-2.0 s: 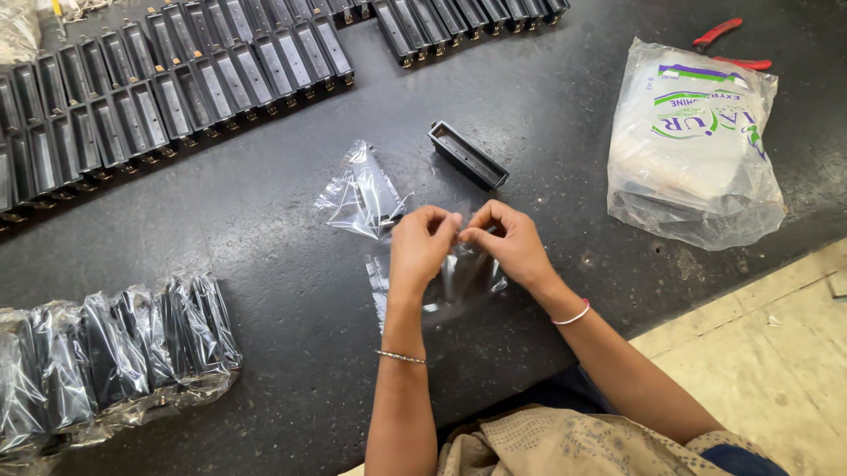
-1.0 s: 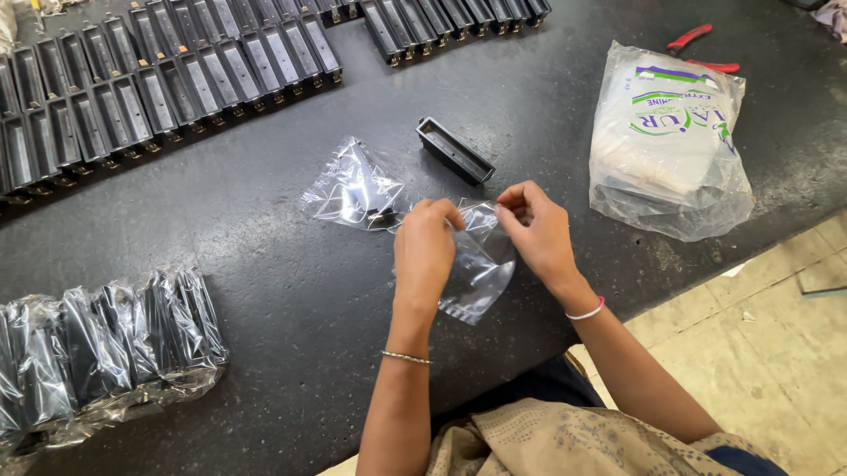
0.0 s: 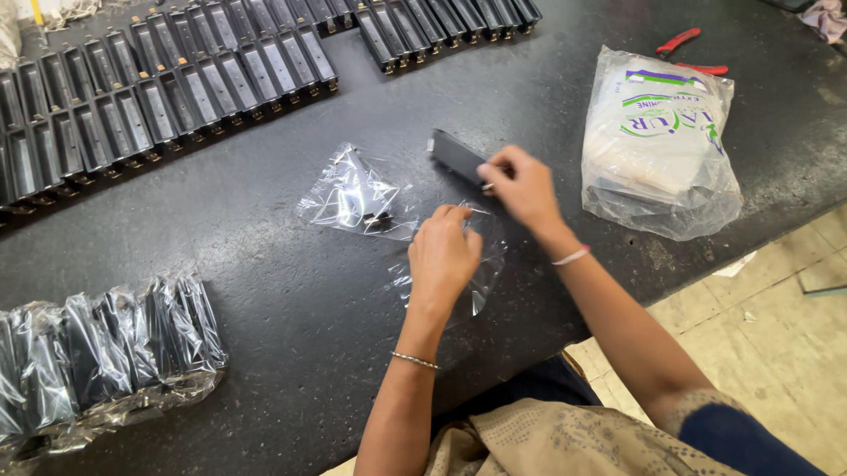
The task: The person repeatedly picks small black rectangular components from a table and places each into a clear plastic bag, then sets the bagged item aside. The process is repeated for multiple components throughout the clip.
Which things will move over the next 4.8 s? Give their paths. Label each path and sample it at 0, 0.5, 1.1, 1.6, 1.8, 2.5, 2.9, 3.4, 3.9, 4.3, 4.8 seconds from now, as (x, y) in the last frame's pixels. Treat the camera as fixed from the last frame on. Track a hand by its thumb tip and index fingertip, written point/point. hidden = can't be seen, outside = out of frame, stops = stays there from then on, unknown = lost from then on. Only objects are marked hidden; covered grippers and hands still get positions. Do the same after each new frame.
black rectangular plastic component: (464, 160) (555, 246) (529, 267) (528, 252) (528, 235) (496, 235) (492, 238) (509, 241) (497, 254) (489, 273) (482, 262)
small clear plastic bag: (457, 262) (457, 265) (519, 251) (516, 227) (502, 220) (483, 230) (486, 237) (526, 244) (500, 254) (495, 267) (489, 262)
left hand: (467, 231)/(467, 213) (485, 250)/(496, 212) (557, 295)/(561, 247) (482, 261)/(482, 244) (504, 282)/(500, 274) (543, 294)/(541, 281) (548, 301)/(548, 290) (483, 243)/(506, 226) (485, 242)/(487, 233) (463, 233)/(408, 213) (456, 224)/(446, 232)
right hand: (483, 168)/(489, 168) (604, 236)/(600, 242) (566, 289)/(562, 240) (561, 273)/(543, 254) (558, 260)/(544, 244) (516, 254)/(514, 255) (534, 247)/(531, 237) (607, 233)/(608, 227) (596, 249)/(596, 242) (575, 244)/(574, 237) (553, 237)/(552, 231)

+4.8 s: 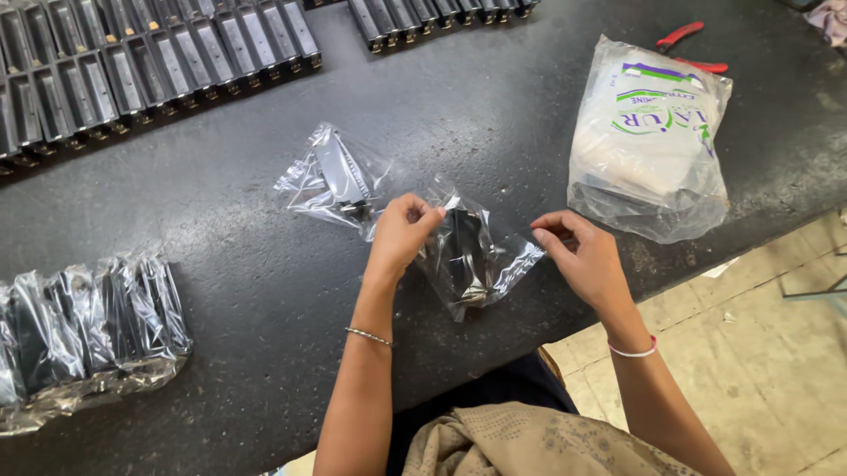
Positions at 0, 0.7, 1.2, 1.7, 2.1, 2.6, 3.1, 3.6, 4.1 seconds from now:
black rectangular plastic component: (466, 254) (444, 223) (428, 221) (440, 200) (427, 217) (422, 230) (416, 234) (416, 237) (414, 217)
small clear plastic bag: (472, 254) (443, 221) (422, 220) (436, 190) (424, 211) (421, 221) (417, 228) (418, 228) (419, 214)
left hand: (442, 213)/(431, 221) (431, 169)/(407, 169) (369, 164)/(350, 162) (429, 193)/(420, 188) (418, 192)/(408, 176) (418, 189)/(379, 177) (420, 191)/(410, 174) (417, 198)/(408, 179) (429, 203)/(413, 180)
right hand: (538, 232)/(538, 225) (456, 208)/(445, 170) (429, 217)/(419, 165) (450, 187)/(441, 154) (433, 213)/(419, 171) (428, 221)/(410, 174) (438, 200)/(423, 160) (445, 180)/(436, 180) (439, 195)/(425, 176)

